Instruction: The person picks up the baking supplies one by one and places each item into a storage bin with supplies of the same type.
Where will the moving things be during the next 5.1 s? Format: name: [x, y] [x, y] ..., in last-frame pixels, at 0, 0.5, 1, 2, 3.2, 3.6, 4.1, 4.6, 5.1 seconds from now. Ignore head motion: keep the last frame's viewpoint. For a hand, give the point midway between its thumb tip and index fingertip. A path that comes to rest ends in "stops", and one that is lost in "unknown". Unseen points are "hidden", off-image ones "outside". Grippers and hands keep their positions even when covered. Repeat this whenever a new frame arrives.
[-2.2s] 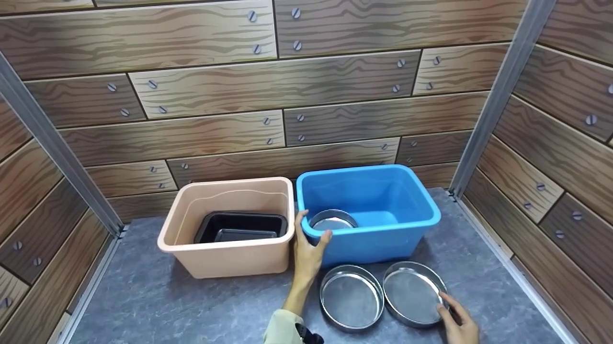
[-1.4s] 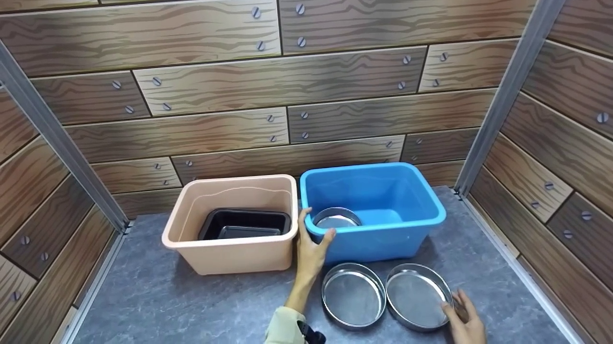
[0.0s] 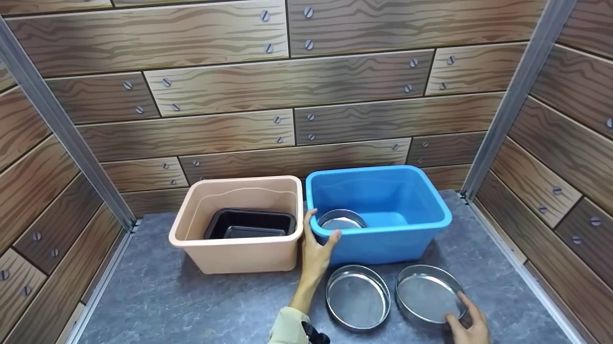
round steel mesh sieve: [430, 295] [432, 290] [433, 281] [413, 259] [398, 227] [395, 220] [390, 210] [377, 200] [371, 195]
right hand: [458, 304] [459, 298] [461, 292] [446, 272] [436, 238] [434, 230] [426, 216] [412, 204] [401, 199]

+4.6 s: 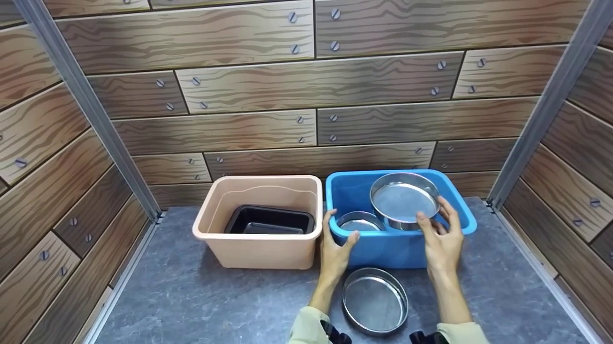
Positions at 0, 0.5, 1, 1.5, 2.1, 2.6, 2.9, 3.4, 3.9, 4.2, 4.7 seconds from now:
round steel mesh sieve: [404, 200] [397, 194] [385, 198] [381, 199] [383, 202] [401, 217] stops
right hand: [435, 209] [423, 203] [411, 208] [405, 213] [406, 216] [411, 218] [412, 217] [413, 218] [413, 221] [413, 223] [415, 229]

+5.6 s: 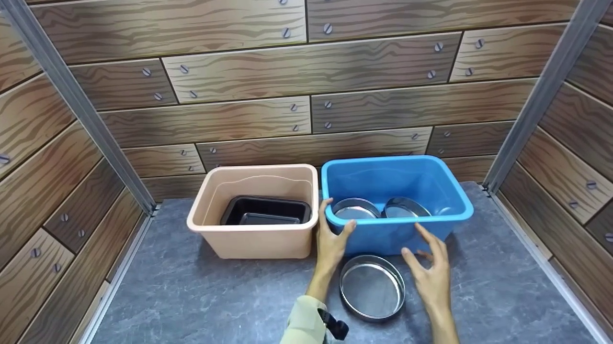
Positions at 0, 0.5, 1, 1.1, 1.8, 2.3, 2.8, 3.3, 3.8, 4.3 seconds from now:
round steel mesh sieve: [372, 288] [372, 288] [372, 288] [372, 288] [372, 288] [372, 288] [372, 288] [378, 294] [386, 297] [388, 297]
right hand: [417, 239] [417, 250] [419, 259] [419, 261] [413, 274] [408, 283] [407, 288] [413, 285] [420, 281] [421, 276]

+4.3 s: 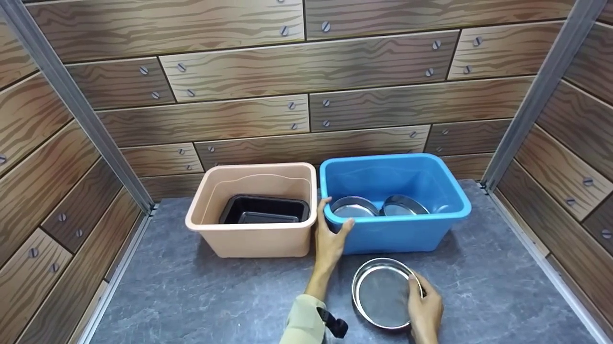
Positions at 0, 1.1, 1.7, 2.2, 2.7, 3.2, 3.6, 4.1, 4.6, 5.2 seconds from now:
round steel mesh sieve: [387, 294] [383, 286] [387, 278] [394, 267] [401, 251] [410, 233] [410, 225] [407, 213] [408, 201] [400, 190]
right hand: [419, 274] [419, 270] [425, 264] [434, 258] [441, 251] [444, 244] [442, 238] [436, 228] [432, 220] [424, 211]

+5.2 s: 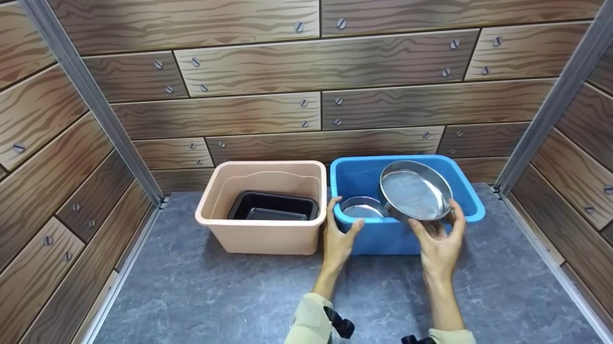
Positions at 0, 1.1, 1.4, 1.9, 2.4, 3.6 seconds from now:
round steel mesh sieve: [415, 192] [406, 188] [409, 187] [410, 186] [376, 202] [376, 202]
right hand: [436, 214] [421, 207] [420, 207] [417, 211] [410, 218] unknown

